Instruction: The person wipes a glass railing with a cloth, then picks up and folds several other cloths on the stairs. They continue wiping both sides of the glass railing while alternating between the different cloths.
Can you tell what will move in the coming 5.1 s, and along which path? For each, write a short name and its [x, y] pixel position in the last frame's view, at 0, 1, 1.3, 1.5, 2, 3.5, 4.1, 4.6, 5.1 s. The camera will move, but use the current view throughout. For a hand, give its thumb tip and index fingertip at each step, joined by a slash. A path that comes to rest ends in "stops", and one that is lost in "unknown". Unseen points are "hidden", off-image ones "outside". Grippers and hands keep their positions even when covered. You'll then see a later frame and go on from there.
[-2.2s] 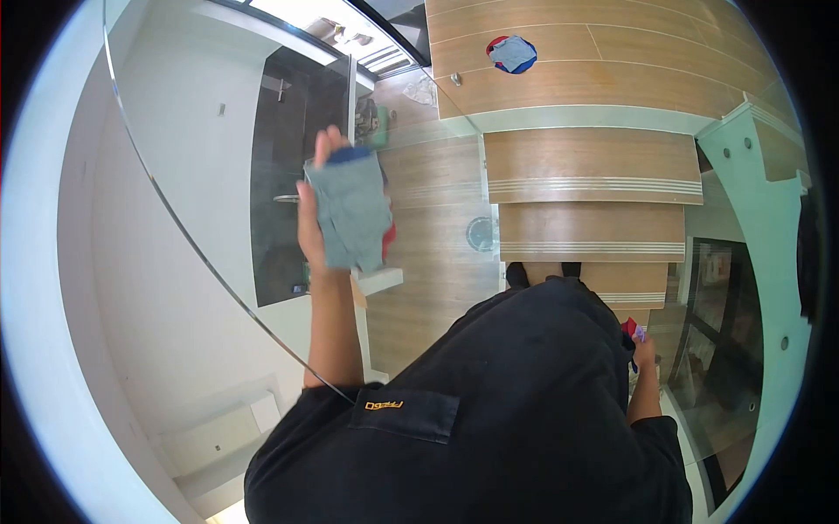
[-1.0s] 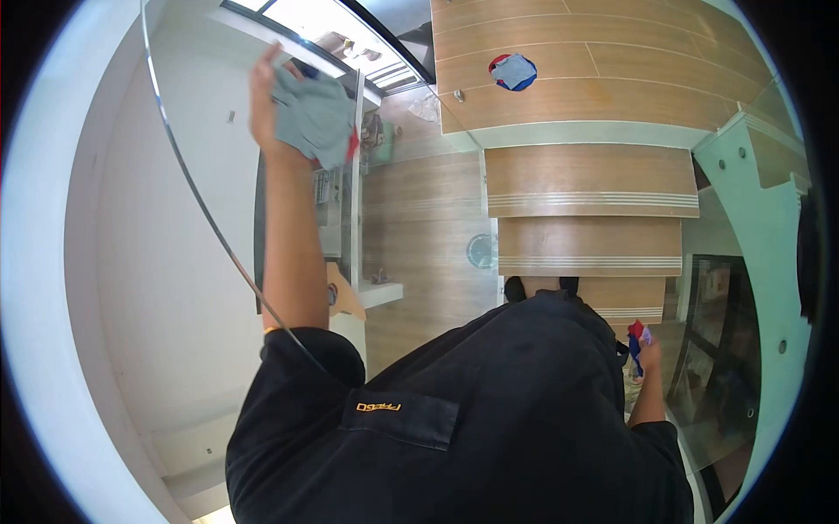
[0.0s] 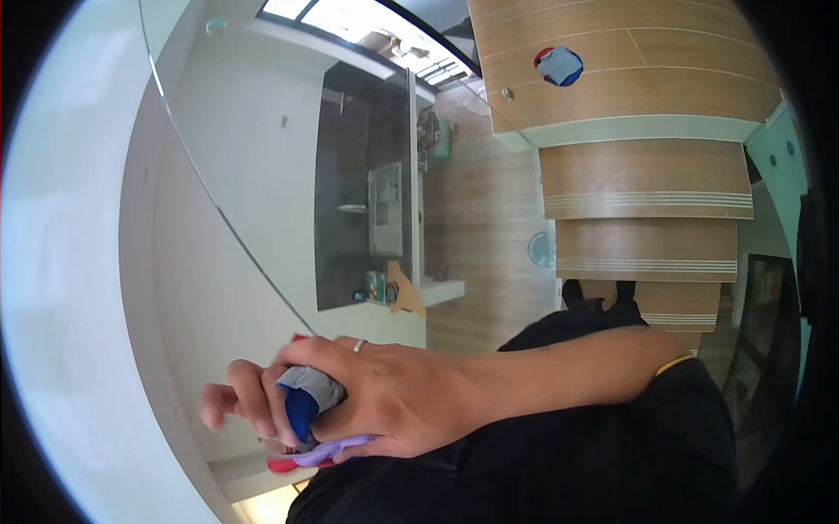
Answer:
grey, blue and red cloth bundle: [308, 400] [682, 398] [700, 374] [713, 367] [701, 355] [411, 314] [313, 267] [472, 237] [410, 150]
purple, red and blue cloth bundle: [315, 453] [666, 406] [676, 381] [685, 376] [678, 368] [454, 378] [625, 244] [674, 384] [685, 333]
left hand: [232, 428]/[197, 408] [414, 201]/[445, 180] [232, 144]/[275, 78] [232, 48]/[264, 2] [448, 189]/[475, 173] [394, 334]/[409, 312] [258, 310]/[281, 247] [457, 228]/[478, 219] [385, 153]/[406, 132]
right hand: [343, 465]/[316, 449] [665, 403]/[672, 400] [682, 381]/[688, 379] [694, 373]/[704, 371] [683, 366]/[694, 363] [495, 361]/[476, 340] [637, 249]/[643, 246] [683, 376]/[687, 375] [693, 330]/[695, 331]

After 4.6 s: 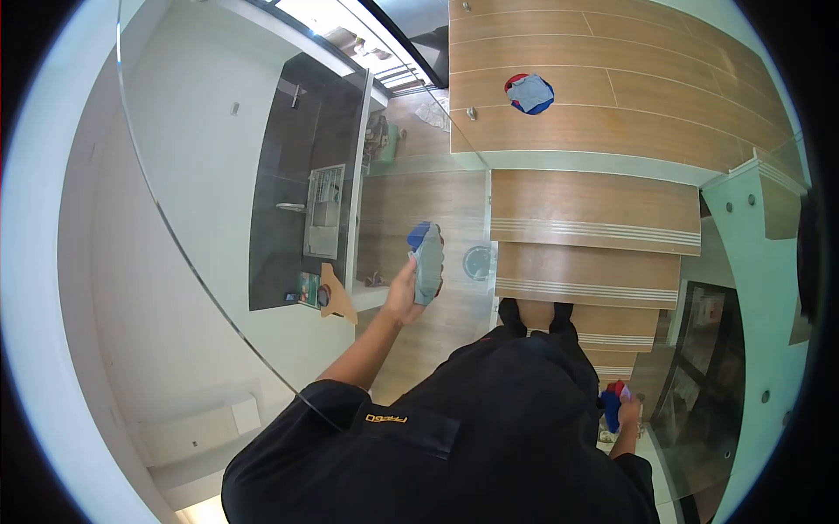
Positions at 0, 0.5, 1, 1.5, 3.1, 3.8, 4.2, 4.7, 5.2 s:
grey, blue and red cloth bundle: [426, 262] [379, 172] [189, 71] [441, 189] [246, 241] [419, 418] [311, 261] [415, 404] [360, 364]
purple, red and blue cloth bundle: [613, 402] [625, 358] [616, 367] [618, 404] [619, 296] [608, 292] [615, 329] [399, 286] [340, 301]
left hand: [412, 251]/[433, 244] [353, 171]/[377, 150] [144, 96]/[176, 27] [430, 176]/[448, 176] [162, 316]/[229, 236] [408, 413]/[422, 404] [256, 279]/[306, 232] [403, 398]/[423, 399] [312, 353]/[339, 322]
right hand: [623, 395]/[626, 394] [634, 356]/[635, 356] [625, 363]/[629, 362] [624, 403]/[629, 399] [622, 281]/[622, 273] [604, 295]/[608, 281] [611, 328]/[618, 314] [402, 332]/[398, 299] [345, 332]/[317, 287]

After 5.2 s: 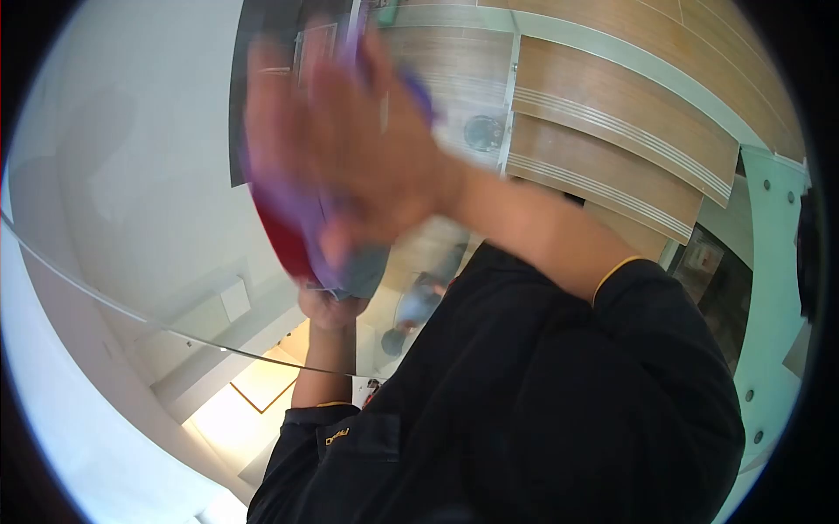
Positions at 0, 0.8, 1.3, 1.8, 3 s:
grey, blue and red cloth bundle: [351, 272] [425, 249] [294, 69] [435, 266] [398, 178]
purple, red and blue cloth bundle: [315, 183] [342, 1] [403, 224] [426, 28] [454, 28]
left hand: [281, 258]/[319, 209] [393, 230]/[422, 225] [244, 119]/[300, 55] [420, 256]/[438, 255] [381, 153]/[398, 148]

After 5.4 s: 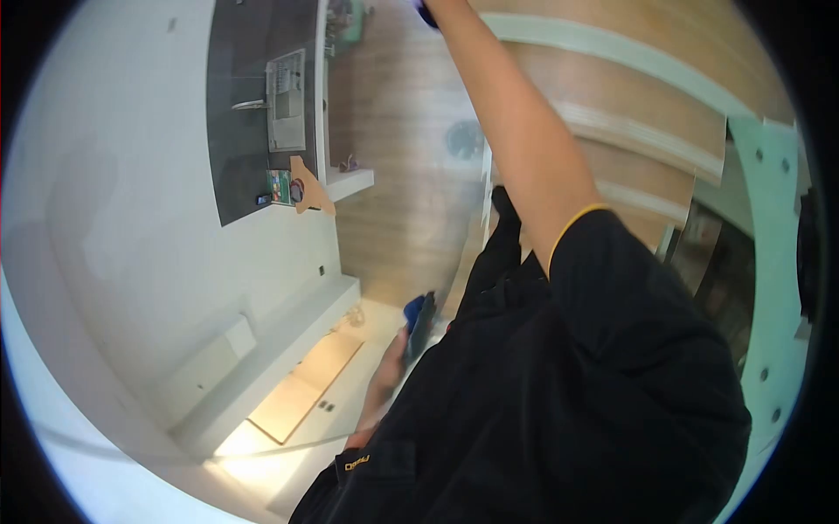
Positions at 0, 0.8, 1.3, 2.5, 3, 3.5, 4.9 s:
grey, blue and red cloth bundle: hidden [427, 446] [557, 428] [636, 370] [637, 356] [615, 373] hidden
purple, red and blue cloth bundle: hidden [230, 159] [325, 432] hidden [715, 162] [716, 188] hidden

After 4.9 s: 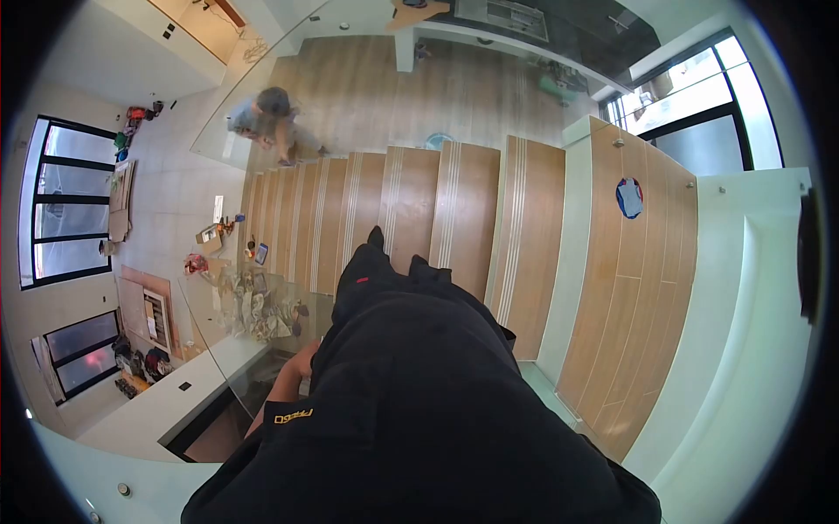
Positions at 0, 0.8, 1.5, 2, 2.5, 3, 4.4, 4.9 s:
grey, blue and red cloth bundle: hidden [295, 337] [318, 361] [360, 272] [482, 190] [517, 106] outside [519, 45]
purple, red and blue cloth bundle: hidden [540, 304] [303, 373] [425, 257] [481, 143] outside [525, 14] [388, 271]
left hand: [336, 363]/[342, 342] [304, 331]/[303, 311] [325, 360]/[322, 360] [354, 280]/[365, 271] [478, 189]/[488, 178] outside outside [536, 48]/[538, 54]
right hand: [487, 391]/[490, 378] [522, 304]/[519, 290] [324, 396]/[284, 412] [426, 247]/[422, 224] [485, 206]/[528, 168] [519, 112]/[523, 116] [515, 36]/[526, 48] [387, 277]/[383, 284]

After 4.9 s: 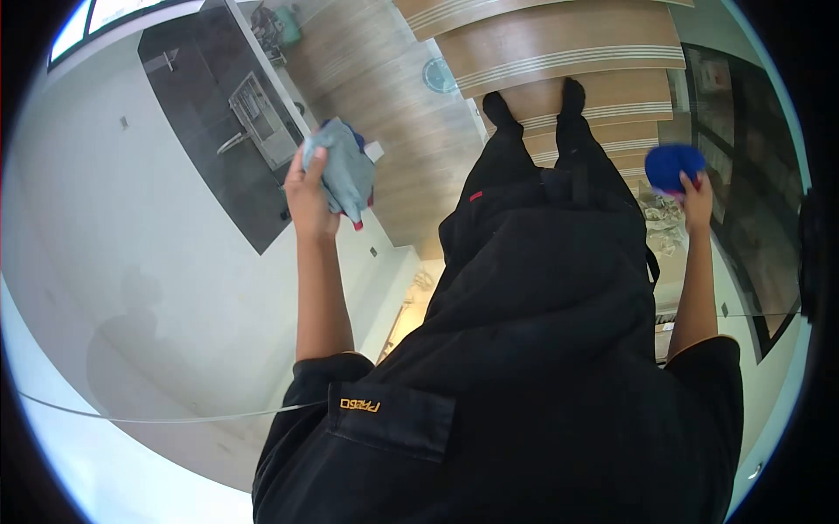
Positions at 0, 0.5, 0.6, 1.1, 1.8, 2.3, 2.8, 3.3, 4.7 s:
grey, blue and red cloth bundle: [341, 168] [369, 187] [330, 151] [337, 158] [371, 169] [396, 199] [386, 201] [349, 181] [319, 104]
purple, red and blue cloth bundle: [674, 169] [645, 230] [647, 220] [649, 214] [652, 221] [651, 217] [656, 223] stops
left hand: [323, 148]/[323, 131] [352, 165]/[350, 159] [320, 135]/[324, 129] [321, 132]/[325, 126] [360, 161]/[351, 128] [381, 198]/[376, 160] [375, 199]/[365, 145] [339, 199]/[318, 115] [270, 97]/[323, 73]
right hand: [681, 173]/[687, 175] [644, 241]/[651, 245] [647, 231]/[653, 236] [654, 220]/[660, 223] [651, 230]/[657, 235] [653, 222]/[658, 225] [657, 229]/[664, 232] [658, 228]/[664, 231] [656, 237]/[663, 240]

